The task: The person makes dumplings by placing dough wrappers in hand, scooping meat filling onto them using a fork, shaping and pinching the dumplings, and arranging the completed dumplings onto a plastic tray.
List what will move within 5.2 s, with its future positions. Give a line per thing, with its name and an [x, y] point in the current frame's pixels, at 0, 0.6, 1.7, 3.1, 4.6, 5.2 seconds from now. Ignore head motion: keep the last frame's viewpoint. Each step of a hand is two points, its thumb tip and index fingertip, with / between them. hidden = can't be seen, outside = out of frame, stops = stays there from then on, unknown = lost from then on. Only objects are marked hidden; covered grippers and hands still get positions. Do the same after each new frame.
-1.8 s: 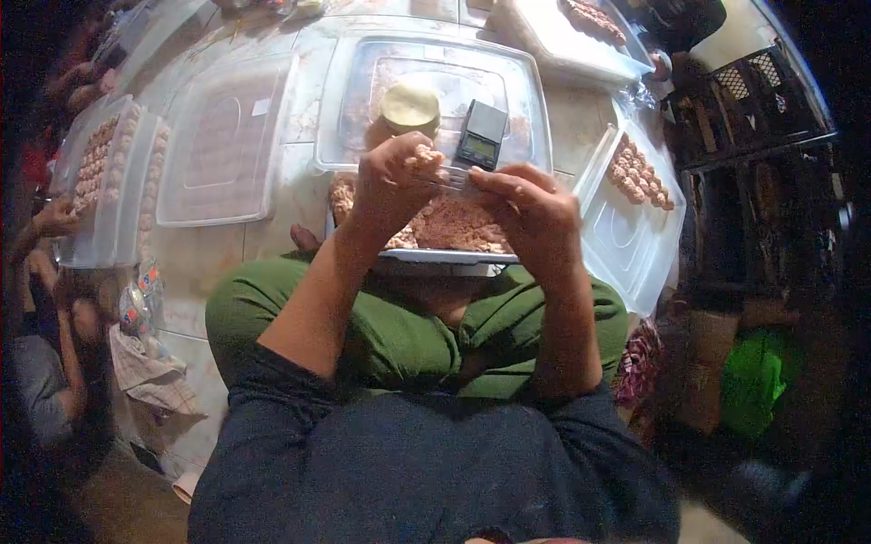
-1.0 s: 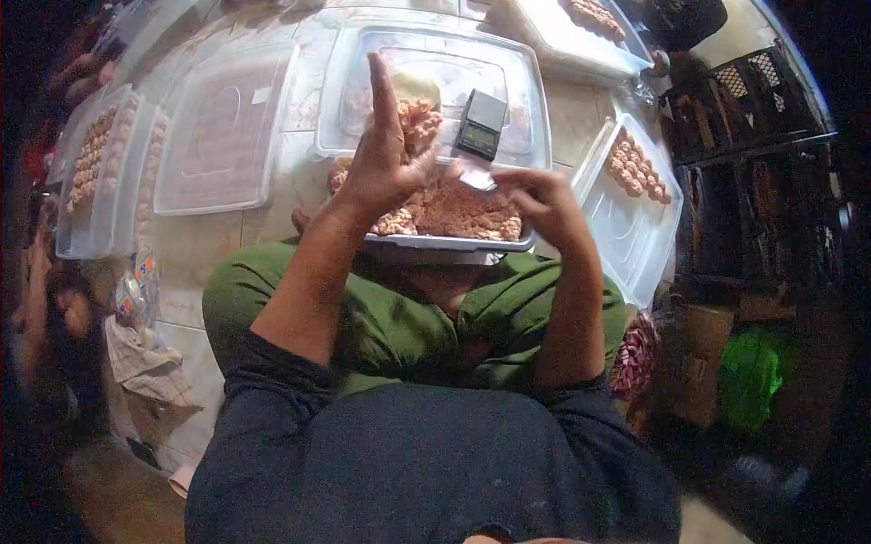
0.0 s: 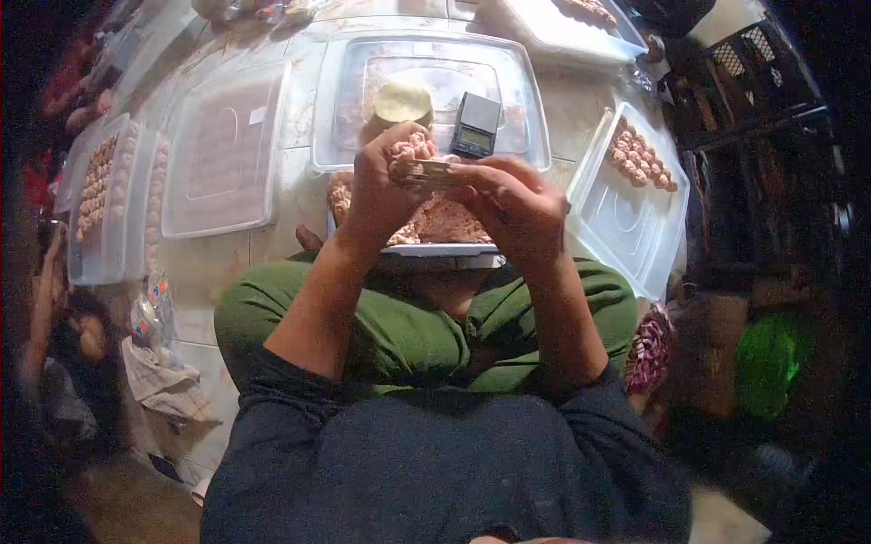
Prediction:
metal fork: [449, 173] [467, 178] [473, 153] [479, 152] [440, 171] [460, 163]
left hand: [450, 160]/[432, 149] [444, 169]/[422, 146] [444, 162]/[426, 145] [441, 157]/[415, 100] [437, 159]/[415, 109] [450, 170]/[435, 156]
right hand: [463, 188]/[467, 170] [474, 185]/[473, 173] [490, 170]/[484, 152] [491, 170]/[487, 150] [465, 184]/[460, 166] [475, 181]/[471, 163]

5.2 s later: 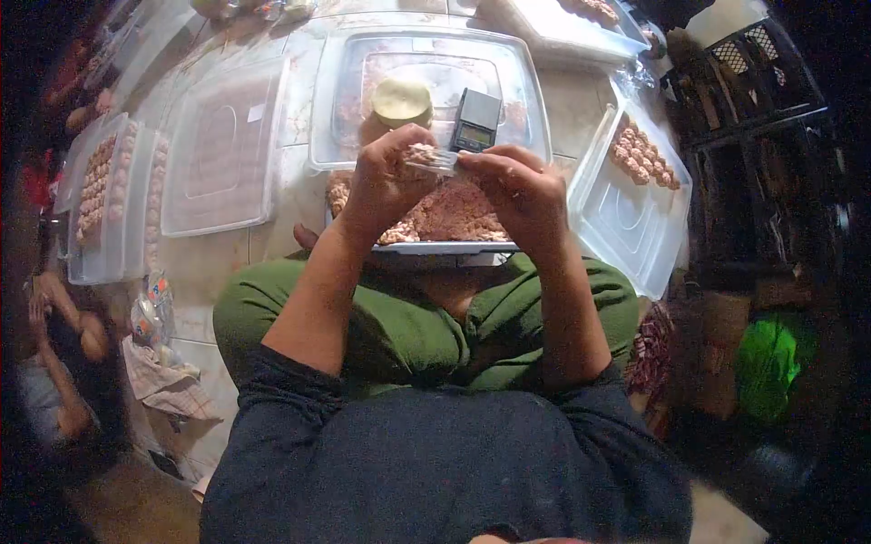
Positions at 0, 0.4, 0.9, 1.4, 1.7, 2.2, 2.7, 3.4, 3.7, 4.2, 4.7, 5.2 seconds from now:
metal fork: [456, 162] [487, 143] [441, 162] [455, 169] [488, 193] [456, 235] [456, 235] [506, 201] [447, 229] [461, 224] [469, 167] [474, 176]
open-topped meat dumpling: [418, 159] [406, 150] [409, 159] [406, 158] [410, 159] [412, 139] [398, 142] [384, 133] [388, 136] [384, 135] [417, 161] [420, 162]
left hand: [448, 168]/[434, 154] [445, 171]/[413, 112] [434, 161]/[426, 142] [443, 162]/[430, 143] [450, 172]/[431, 135] [437, 158]/[385, 84] [442, 156]/[417, 124] [430, 145]/[346, 62] [428, 144]/[394, 86] [431, 145]/[370, 68] [450, 169]/[437, 148] [453, 169]/[442, 155]
right hand: [474, 179]/[470, 161] [504, 158]/[501, 143] [467, 177]/[465, 160] [476, 179]/[469, 165] [506, 204]/[503, 180] [490, 179]/[482, 133] [464, 178]/[475, 139] [492, 206]/[487, 198] [473, 216]/[475, 215] [472, 219]/[476, 216] [492, 179]/[481, 162] [492, 184]/[490, 170]

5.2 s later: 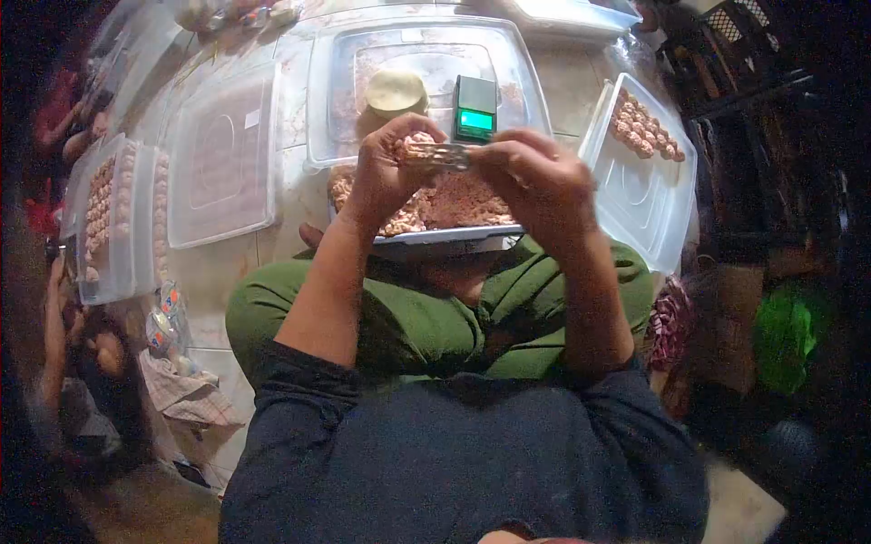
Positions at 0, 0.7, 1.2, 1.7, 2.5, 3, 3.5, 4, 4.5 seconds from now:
metal fork: [465, 156] [448, 156] [453, 151] [492, 127] [456, 148] [504, 164] [510, 173] [516, 181] [516, 181]
open-topped meat dumpling: [416, 150] [410, 147] [413, 148] [406, 149] [407, 147] [407, 140] [456, 136] [473, 80] [481, 87]
left hand: [450, 154]/[438, 141] [441, 149]/[426, 108] [445, 149]/[431, 139] [445, 144]/[422, 120] [439, 158]/[427, 138] [454, 159]/[402, 77] [436, 140]/[379, 72] [393, 113]/[396, 88] [385, 110]/[387, 99]
right hand: [489, 165]/[486, 151] [471, 170]/[462, 149] [479, 167]/[466, 150] [512, 142]/[508, 130] [478, 159]/[468, 142] [513, 175]/[509, 142] [444, 157]/[448, 104] [470, 94]/[459, 78] [551, 86]/[563, 58]

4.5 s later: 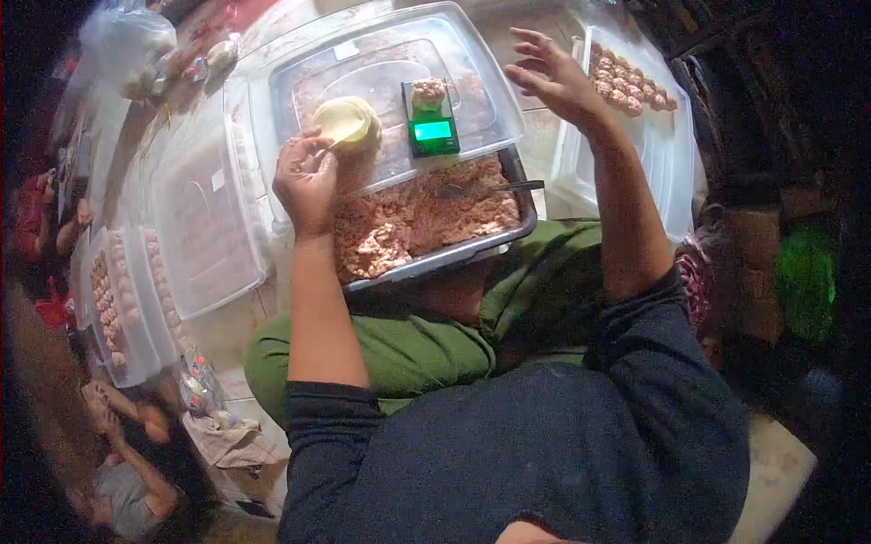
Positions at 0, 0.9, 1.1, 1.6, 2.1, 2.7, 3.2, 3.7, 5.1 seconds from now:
metal fork: [493, 188] [493, 188] [489, 195] [481, 211] [476, 199] [473, 199] [459, 210] [456, 209] [452, 214]
open-topped meat dumpling: [429, 94] [433, 93] [442, 99] [393, 199] [386, 185] [379, 186] [364, 200] [366, 191] [368, 192]
left hand: [332, 151]/[330, 140] [344, 151]/[339, 124] [388, 162]/[323, 107] [433, 218]/[394, 128] [415, 197]/[383, 129] [420, 195]/[355, 126] [398, 187]/[318, 126] [389, 180]/[324, 128] [384, 187]/[328, 127]
right hand: [506, 72]/[514, 33] [429, 110]/[416, 57] [438, 103]/[415, 54] [503, 215]/[486, 181] [487, 204]/[491, 188] [480, 194]/[478, 190] [466, 214]/[463, 213] [472, 212]/[471, 212] [462, 216]/[458, 217]

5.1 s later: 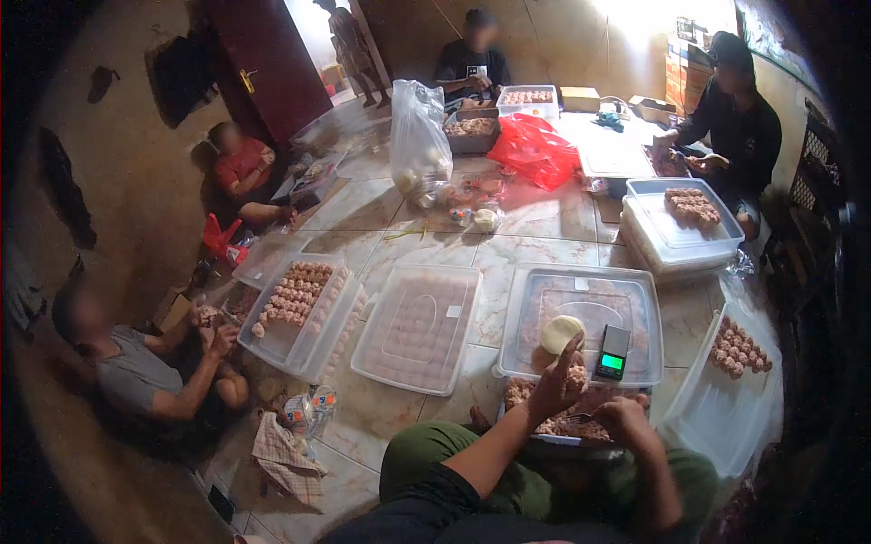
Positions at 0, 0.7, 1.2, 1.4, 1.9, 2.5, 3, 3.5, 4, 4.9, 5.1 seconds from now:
metal fork: [596, 418] [595, 418] [595, 416] [595, 415] [594, 416] [594, 416] [596, 416] [596, 416] [595, 417] [604, 412] [619, 399]
open-topped meat dumpling: [576, 377] [572, 373] [578, 364] [579, 375] [569, 358] [568, 367] [574, 371] [564, 362] [573, 371] [568, 367] [564, 362]
left hand: [581, 379]/[575, 333] [587, 374]/[582, 367] [593, 376]/[565, 322] [587, 372]/[586, 341] [592, 375]/[560, 326] [586, 378]/[583, 354] [588, 380]/[587, 352] [587, 369]/[567, 331] [589, 376]/[582, 357] [584, 368]/[580, 358] [586, 369]/[573, 344]
right hand: [603, 419]/[600, 419] [601, 424]/[601, 416] [604, 424]/[600, 417] [606, 421]/[602, 417] [603, 417]/[600, 417] [603, 420]/[601, 419] [606, 419]/[602, 419] [606, 416]/[603, 418] [608, 420]/[606, 416] [611, 416]/[608, 414] [627, 404]/[625, 401]

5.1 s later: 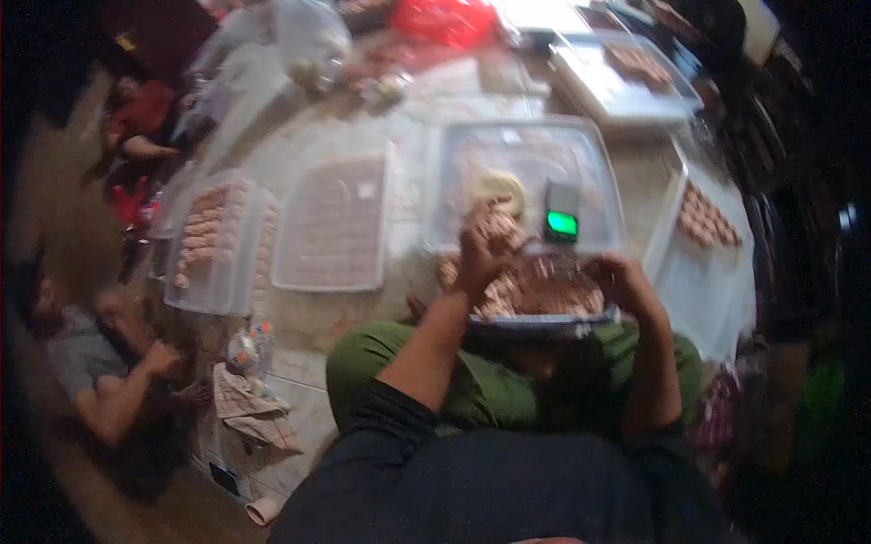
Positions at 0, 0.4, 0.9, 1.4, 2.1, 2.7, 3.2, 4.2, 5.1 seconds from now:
metal fork: [580, 269] [571, 269] [559, 262] [557, 261] [547, 262] [572, 244] [554, 254] [557, 248] [599, 240]
open-topped meat dumpling: [502, 228] [531, 261] [521, 255] [517, 249] [515, 245] [513, 235] [509, 243] [515, 251] [512, 237]
left hand: [532, 235]/[509, 204] [555, 263]/[539, 255] [552, 257]/[535, 248] [538, 253]/[523, 229] [533, 245]/[524, 237] [537, 240]/[522, 203] [529, 243]/[526, 234] [533, 247]/[524, 225] [541, 256]/[519, 209]
right hand: [590, 275]/[588, 271] [595, 279]/[587, 268] [579, 274]/[573, 263] [578, 267]/[570, 258] [567, 274]/[559, 260] [588, 260]/[581, 246] [566, 270]/[559, 253] [572, 265]/[565, 249] [611, 266]/[607, 246]

